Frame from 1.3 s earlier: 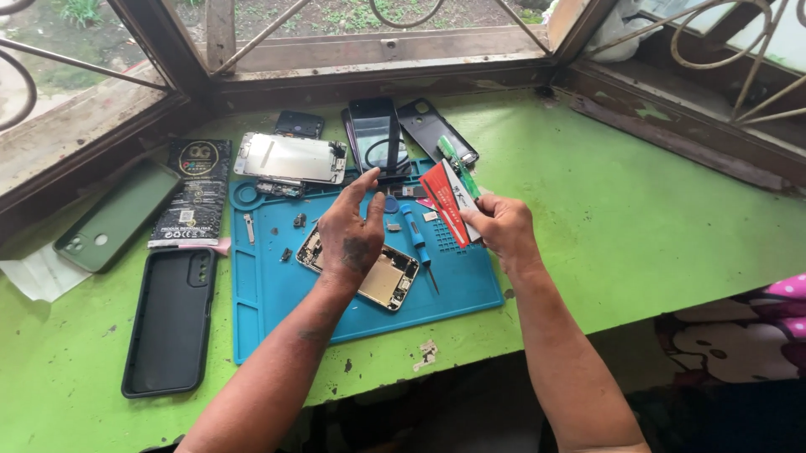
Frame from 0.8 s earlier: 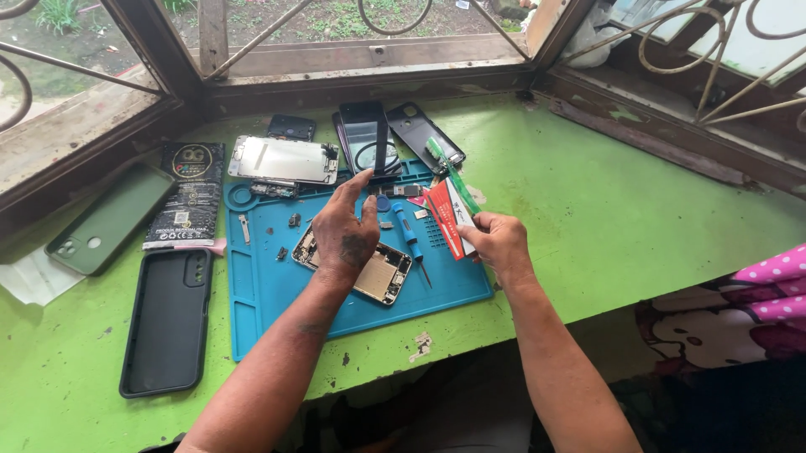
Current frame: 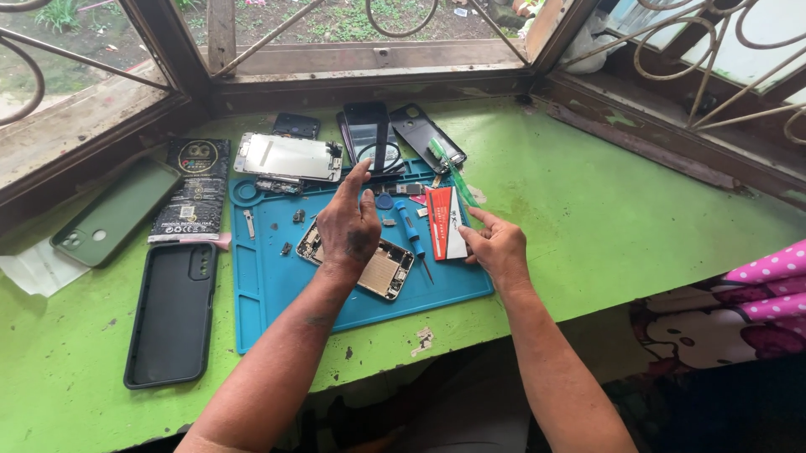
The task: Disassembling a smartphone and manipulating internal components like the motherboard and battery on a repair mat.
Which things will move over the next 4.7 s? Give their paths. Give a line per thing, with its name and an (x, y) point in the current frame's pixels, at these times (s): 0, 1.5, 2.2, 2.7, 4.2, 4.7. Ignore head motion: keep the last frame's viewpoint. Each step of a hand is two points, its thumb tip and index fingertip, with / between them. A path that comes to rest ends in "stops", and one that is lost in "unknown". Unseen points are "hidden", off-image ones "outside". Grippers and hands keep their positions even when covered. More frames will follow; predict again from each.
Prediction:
small dark phone motherboard: (403, 187) (403, 187) (389, 188) (389, 191) (381, 160) (369, 179)
left hand: (366, 194)/(370, 159) (346, 187)/(339, 146) (350, 188)/(339, 149) (348, 186)/(337, 149) (354, 181)/(360, 168) (357, 185)/(364, 183)
right hand: (463, 229)/(470, 212) (413, 196)/(410, 183) (412, 199)/(411, 186) (409, 200)/(412, 189) (388, 186)/(390, 186) (367, 202)/(369, 210)

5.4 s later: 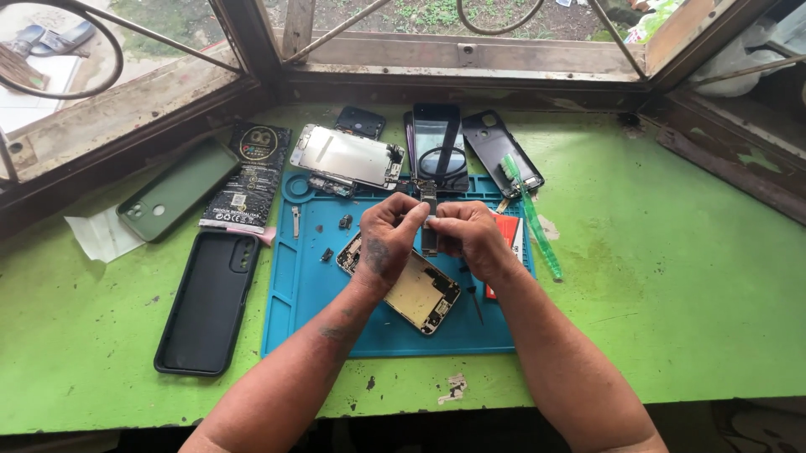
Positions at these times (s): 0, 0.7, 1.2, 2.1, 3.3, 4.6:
small dark phone motherboard: (428, 218) (418, 215) (417, 214) (417, 209) (402, 201) (394, 200)
left hand: (424, 205)/(428, 215) (417, 207)/(414, 223) (414, 207)/(412, 226) (414, 204)/(418, 219) (402, 209)/(406, 213) (395, 207)/(396, 211)
right hand: (431, 220)/(434, 238) (424, 221)/(425, 242) (419, 222)/(421, 243) (417, 220)/(416, 239) (468, 184)/(469, 198) (518, 197)/(529, 203)

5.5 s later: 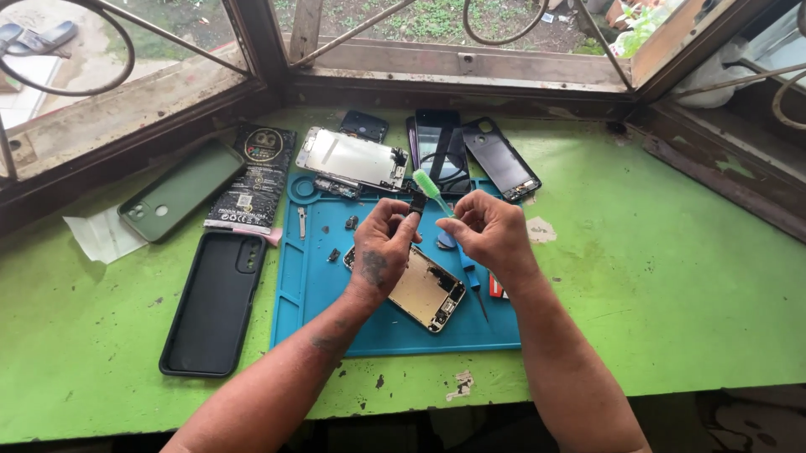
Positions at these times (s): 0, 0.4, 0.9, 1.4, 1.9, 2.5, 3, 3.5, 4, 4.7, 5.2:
green toothbrush: (453, 218) (457, 211) (459, 214) (448, 219) (453, 213) (455, 215) (460, 213) (482, 205) (480, 215) (487, 210) (486, 212)
small dark phone motherboard: (416, 209) (414, 203) (403, 208) (402, 213) (405, 211) (407, 215) (411, 214) (423, 212) (431, 219) (435, 223) (435, 225)
left hand: (415, 215)/(418, 214) (413, 214)/(416, 211) (403, 210)/(406, 196) (404, 210)/(409, 196) (406, 210)/(411, 194) (407, 212)/(413, 195) (411, 215)/(417, 198) (419, 224)/(423, 195) (425, 234)/(435, 201) (428, 238)/(433, 195) (426, 241)/(433, 194)
right hand: (442, 220)/(453, 219) (446, 219)/(455, 215) (444, 213)/(442, 202) (444, 215)/(436, 211) (446, 207)/(441, 210) (454, 209)/(446, 211) (453, 209)/(449, 209) (473, 199)/(469, 204) (469, 204)/(467, 211) (474, 199)/(476, 211) (472, 202)/(476, 214)

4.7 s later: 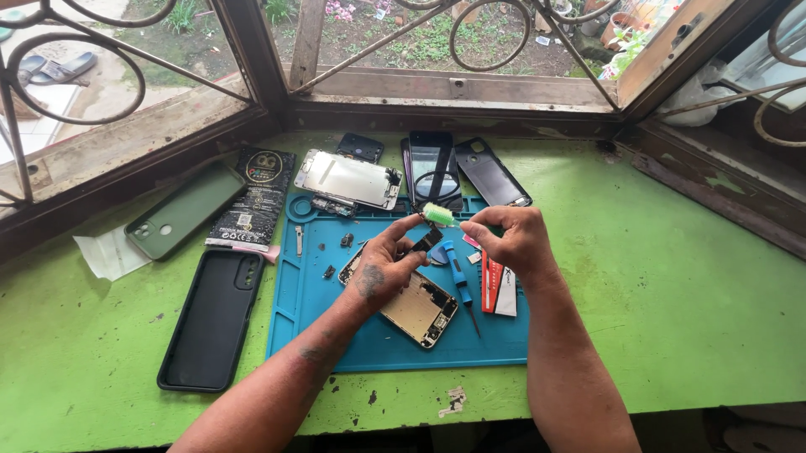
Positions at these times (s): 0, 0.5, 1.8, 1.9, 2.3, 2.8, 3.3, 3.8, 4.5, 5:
green toothbrush: (471, 228) (470, 230) (464, 233) (461, 235) (454, 239) (457, 232) (452, 239) (462, 227) (462, 226) (455, 231)
small dark phone motherboard: (427, 240) (428, 242) (415, 236) (407, 234) (404, 235) (408, 232) (408, 239) (413, 231) stops
left hand: (420, 256)/(425, 214) (419, 258)/(425, 213) (413, 246)/(412, 204) (410, 242)/(406, 200) (410, 242)/(406, 206) (412, 245)/(399, 199) (413, 248)/(411, 213) (414, 246)/(415, 222) (412, 243)/(412, 216) (402, 237)/(410, 210)
right hand: (463, 218)/(466, 228) (462, 220)/(466, 232) (458, 224)/(463, 237) (454, 227)/(461, 241) (441, 231)/(450, 243) (449, 224)/(456, 238) (444, 231)/(452, 243) (456, 219)/(461, 234) (450, 218)/(456, 235) (443, 221)/(450, 236)

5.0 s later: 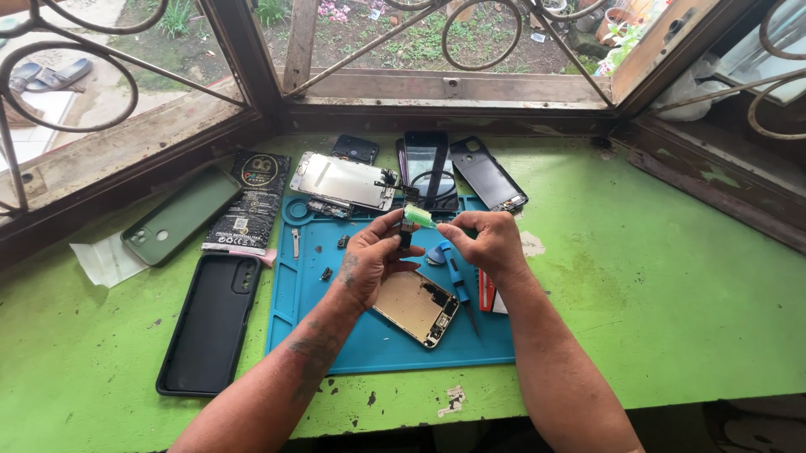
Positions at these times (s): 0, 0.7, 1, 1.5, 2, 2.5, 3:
green toothbrush: (451, 232) (440, 245) (435, 255) (434, 252) (430, 252) (438, 238) (445, 229)
small dark phone motherboard: (405, 232) (406, 219) (400, 227) (396, 228) (392, 218) (395, 231) (403, 233)
left hand: (398, 239)/(406, 212) (384, 227)/(399, 205) (386, 230)/(397, 206) (383, 224)/(395, 202) (376, 220)/(390, 202) (380, 221)/(395, 206) (387, 223)/(406, 208)
right hand: (438, 222)/(446, 236) (429, 237)/(440, 252) (423, 246)/(437, 260) (423, 245)/(428, 250) (420, 247)/(425, 246) (430, 232)/(433, 235) (438, 225)/(438, 228)

